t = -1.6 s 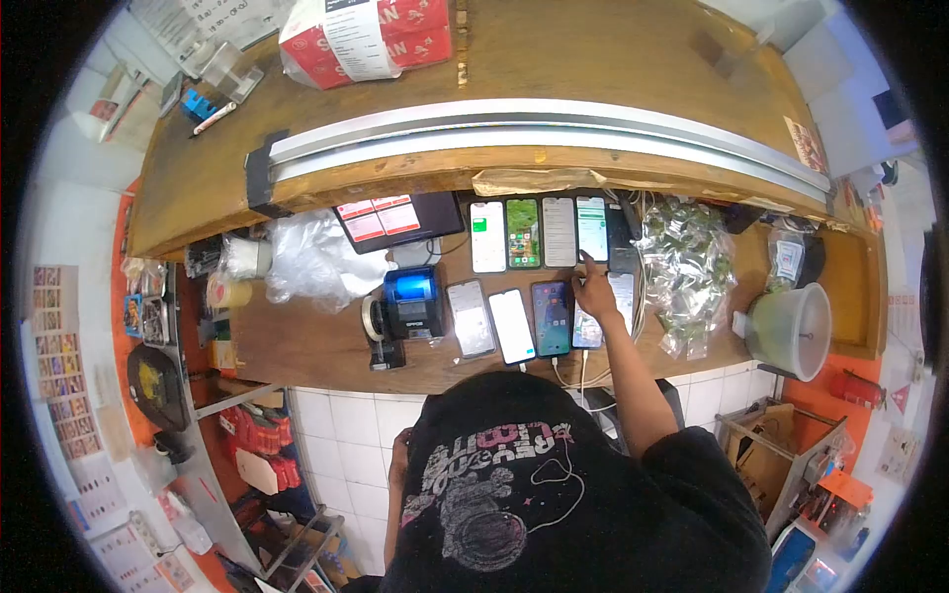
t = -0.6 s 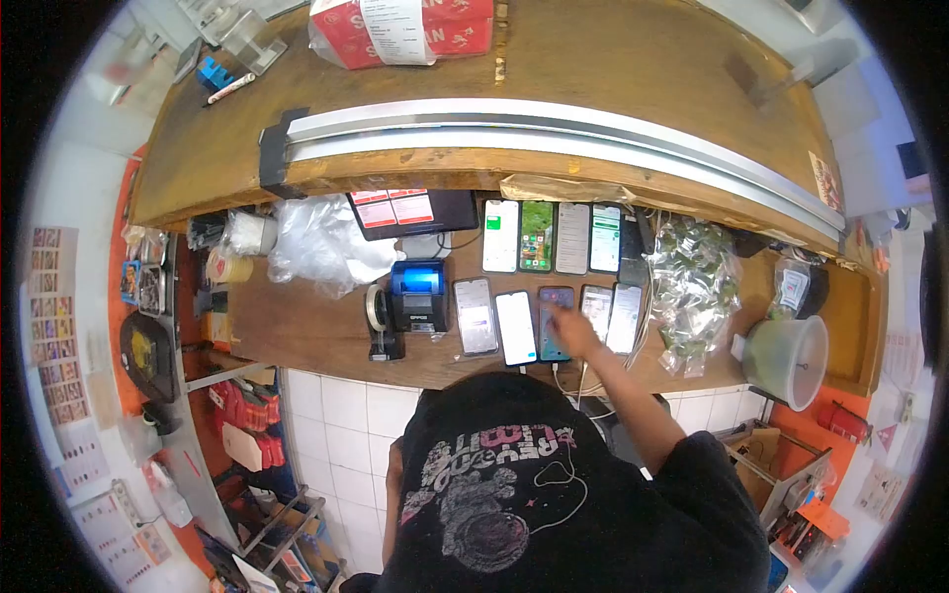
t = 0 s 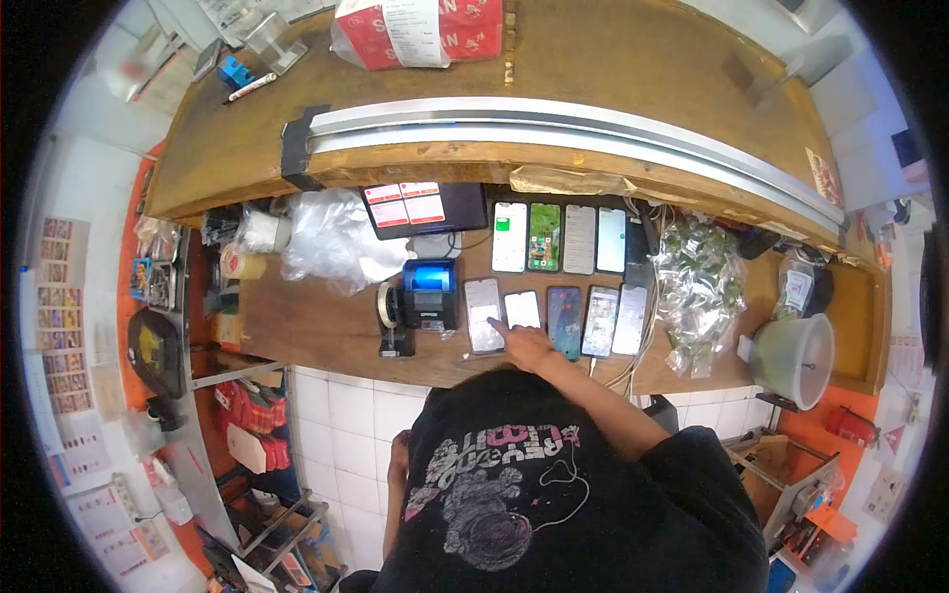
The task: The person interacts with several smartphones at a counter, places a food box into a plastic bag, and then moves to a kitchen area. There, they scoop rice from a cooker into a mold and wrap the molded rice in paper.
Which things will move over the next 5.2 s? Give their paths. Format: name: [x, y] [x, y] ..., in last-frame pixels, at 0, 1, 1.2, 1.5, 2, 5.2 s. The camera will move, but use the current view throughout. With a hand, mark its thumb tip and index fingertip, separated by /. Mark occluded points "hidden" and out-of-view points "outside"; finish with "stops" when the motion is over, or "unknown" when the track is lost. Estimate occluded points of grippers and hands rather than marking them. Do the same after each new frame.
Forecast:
right hand: [509, 340]/[492, 315] [505, 352]/[487, 318] [491, 348]/[479, 318] [446, 380]/[456, 373] [364, 453]/[372, 451] outside

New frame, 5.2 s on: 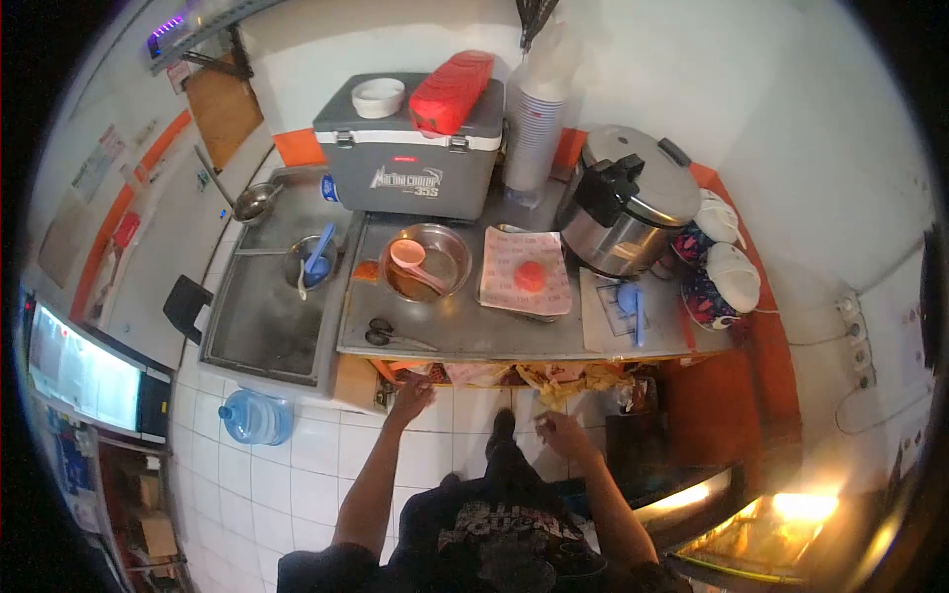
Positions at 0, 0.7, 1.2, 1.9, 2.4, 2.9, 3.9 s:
small red plastic mold: [529, 276] [529, 276] [529, 276] [529, 276] [529, 276] [523, 266] [576, 291]
white wrapping paper sheet: hidden hidden hidden hidden [491, 299] [459, 285] [506, 302]
left hand: [429, 386]/[429, 381] [482, 285]/[481, 289] [484, 296]/[478, 296] [498, 277]/[492, 274] [500, 264]/[497, 264] [487, 204]/[484, 204] [504, 273]/[495, 253]
right hand: [537, 421]/[537, 417] [496, 288]/[497, 285] [504, 280]/[505, 278] [504, 271]/[508, 263] [503, 252]/[508, 257] [520, 261]/[525, 241] [572, 284]/[585, 269]

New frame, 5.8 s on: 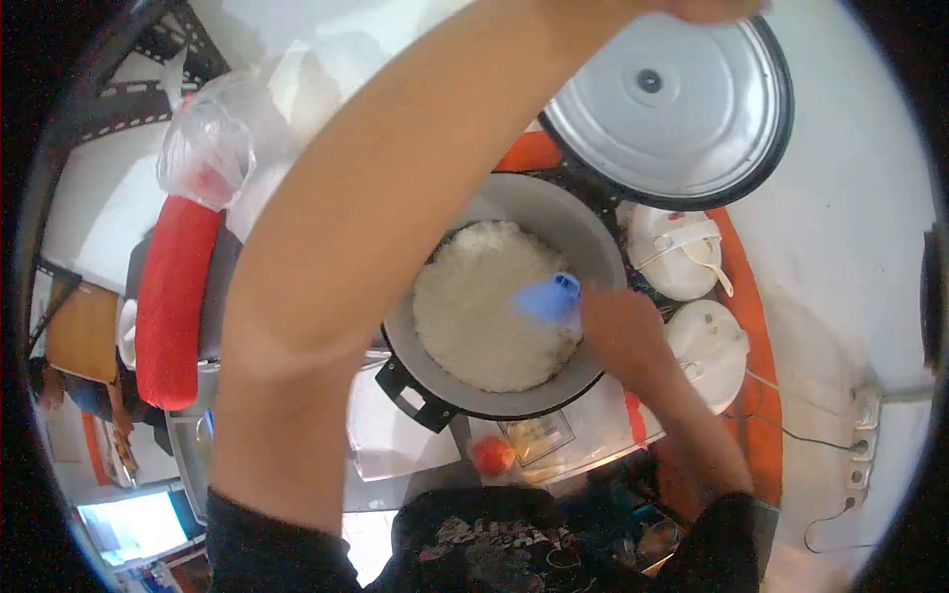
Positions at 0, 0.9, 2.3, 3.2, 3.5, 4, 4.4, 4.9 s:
blue plastic rice scoop: [552, 301] [466, 365] [467, 366] [415, 464] [387, 421] [441, 300] [454, 268] [452, 351]
molded portion of white rice: hidden hidden hidden [410, 460] [403, 441] [394, 414] stops
left hand: [758, 27]/outside [397, 384]/[383, 342] [399, 374]/[388, 350] [383, 479]/[380, 465] [372, 478]/[376, 465] [370, 468]/[372, 465] [376, 471]/[375, 464] [422, 465]/[385, 393]
right hand: [588, 302]/[587, 282] [486, 368]/[495, 358] [493, 366]/[493, 344] [422, 479]/[423, 472] [404, 443]/[392, 422] [458, 350]/[464, 314] [465, 270]/[480, 271] [465, 357]/[483, 358]

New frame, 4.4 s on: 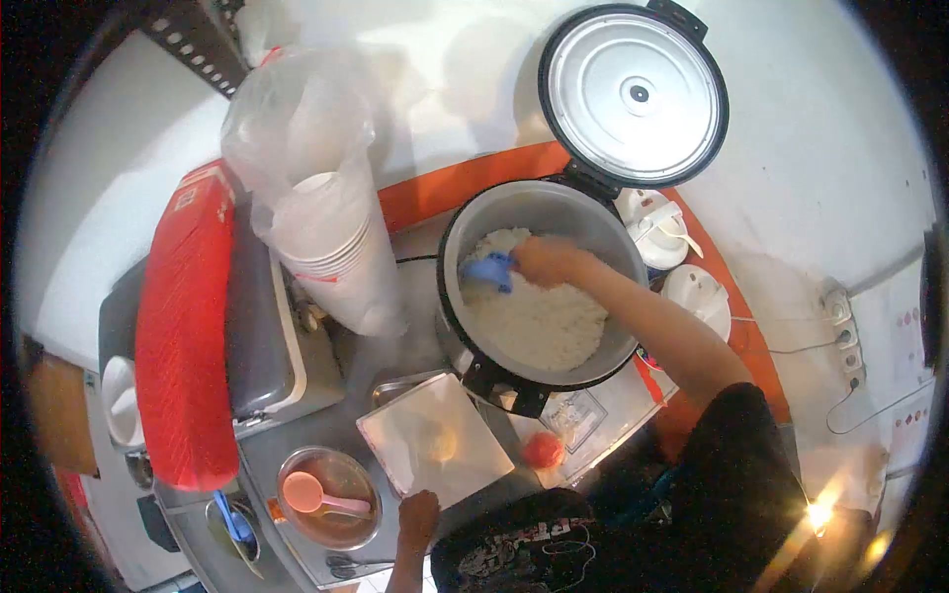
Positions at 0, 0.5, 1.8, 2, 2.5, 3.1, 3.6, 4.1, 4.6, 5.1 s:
blue plastic rice scoop: [491, 271] [519, 341] [539, 342] [531, 341] [584, 303] [597, 419] [590, 408] [586, 411] stops
molded portion of white rice: hidden hidden hidden hidden [571, 294] [596, 411] [590, 404] [584, 408] stops
left hand: [439, 502]/[435, 496] [540, 450]/[480, 394] [557, 445]/[477, 392] [561, 444]/[479, 389] [538, 450]/[474, 397] [435, 504]/[440, 496] [436, 498]/[435, 495] [439, 496]/[437, 491] [427, 479]/[422, 475] [402, 439]/[398, 434]
right hand: [513, 267]/[522, 267] [545, 338]/[554, 338] [567, 345]/[571, 338] [567, 340]/[564, 335] [609, 315]/[605, 328] [603, 434]/[606, 429] [586, 425]/[590, 415] [585, 428]/[587, 414] [559, 458]/[564, 447] [459, 426]/[462, 415]

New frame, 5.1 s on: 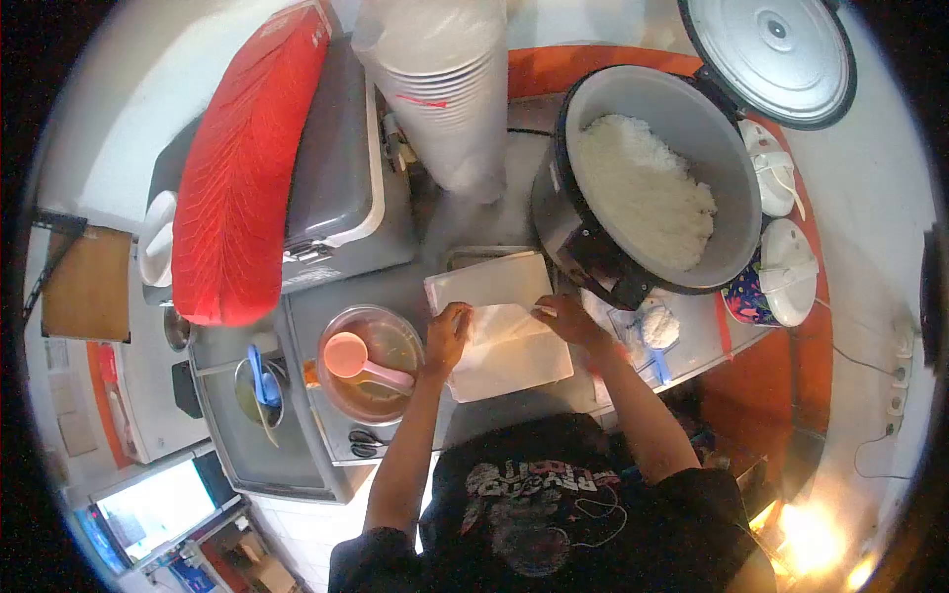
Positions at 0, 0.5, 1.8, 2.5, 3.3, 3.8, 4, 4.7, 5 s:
white wrapping paper sheet: [501, 326] [489, 339] [497, 328] [492, 315] [494, 314] [495, 320] [505, 342] [485, 428] [492, 428]
left hand: [470, 311]/[467, 306] [456, 343]/[442, 325] [496, 336]/[496, 325] [468, 315]/[460, 303] [474, 326]/[474, 321] [478, 315]/[475, 304] [485, 348]/[480, 334] [499, 409]/[501, 373] [498, 415]/[485, 398]
right hand: [533, 311]/[538, 301] [501, 355]/[491, 321] [519, 355]/[499, 333] [525, 292]/[516, 281] [523, 304]/[520, 296] [515, 315]/[510, 300] [517, 351]/[495, 325] [502, 422]/[476, 380] [569, 388]/[566, 375]

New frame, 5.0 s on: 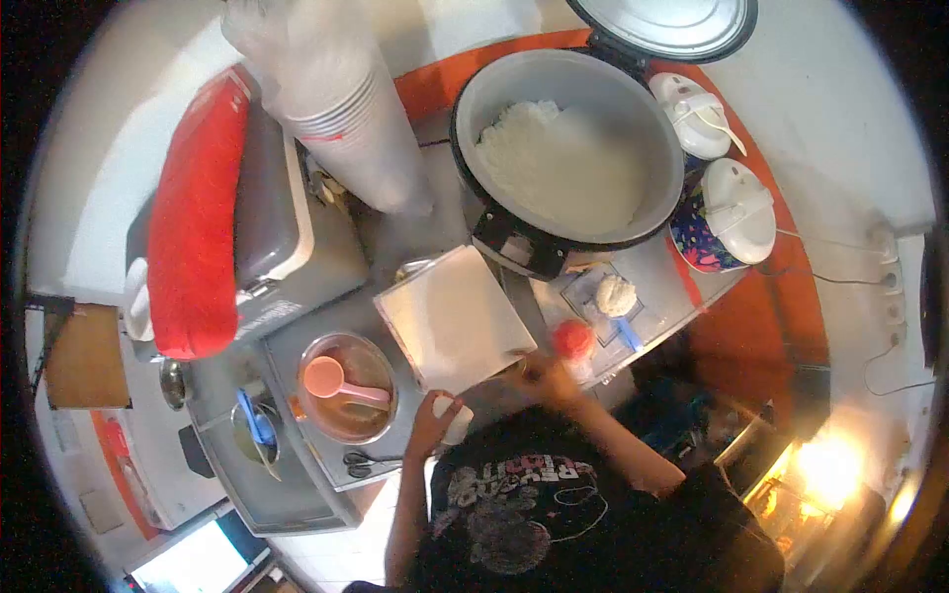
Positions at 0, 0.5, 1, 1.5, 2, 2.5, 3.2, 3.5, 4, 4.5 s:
blue plastic rice scoop: [618, 305] [613, 298] [548, 327] [455, 321] [730, 48] outside [695, 223] [637, 277] [598, 108] [604, 100]
large rice cooker lid: [663, 18] [663, 18] [663, 18] [663, 18] [663, 18] outside [596, 65] [573, 132] stops
white wrapping paper sheet: [452, 420] [432, 432] stops
molded portion of white rice: [615, 295] [610, 286] [541, 314] [494, 315] [456, 316] stops
left hand: [464, 409]/[450, 395] [454, 394]/[442, 379] [446, 393]/[445, 383] [443, 394]/[443, 386] [440, 384]/[442, 383] [444, 380]/[442, 381] [442, 373]/[442, 370] [440, 373]/[442, 371] [444, 377]/[441, 372] [436, 374]/[436, 372]
right hand: [528, 371]/[522, 358] [614, 327]/[618, 315] [573, 339]/[568, 337] [496, 337]/[473, 317] [723, 82]/[715, 100] outside [739, 156]/[739, 126] [671, 230]/[673, 215] [625, 185]/[638, 175] [473, 365]/[475, 358]

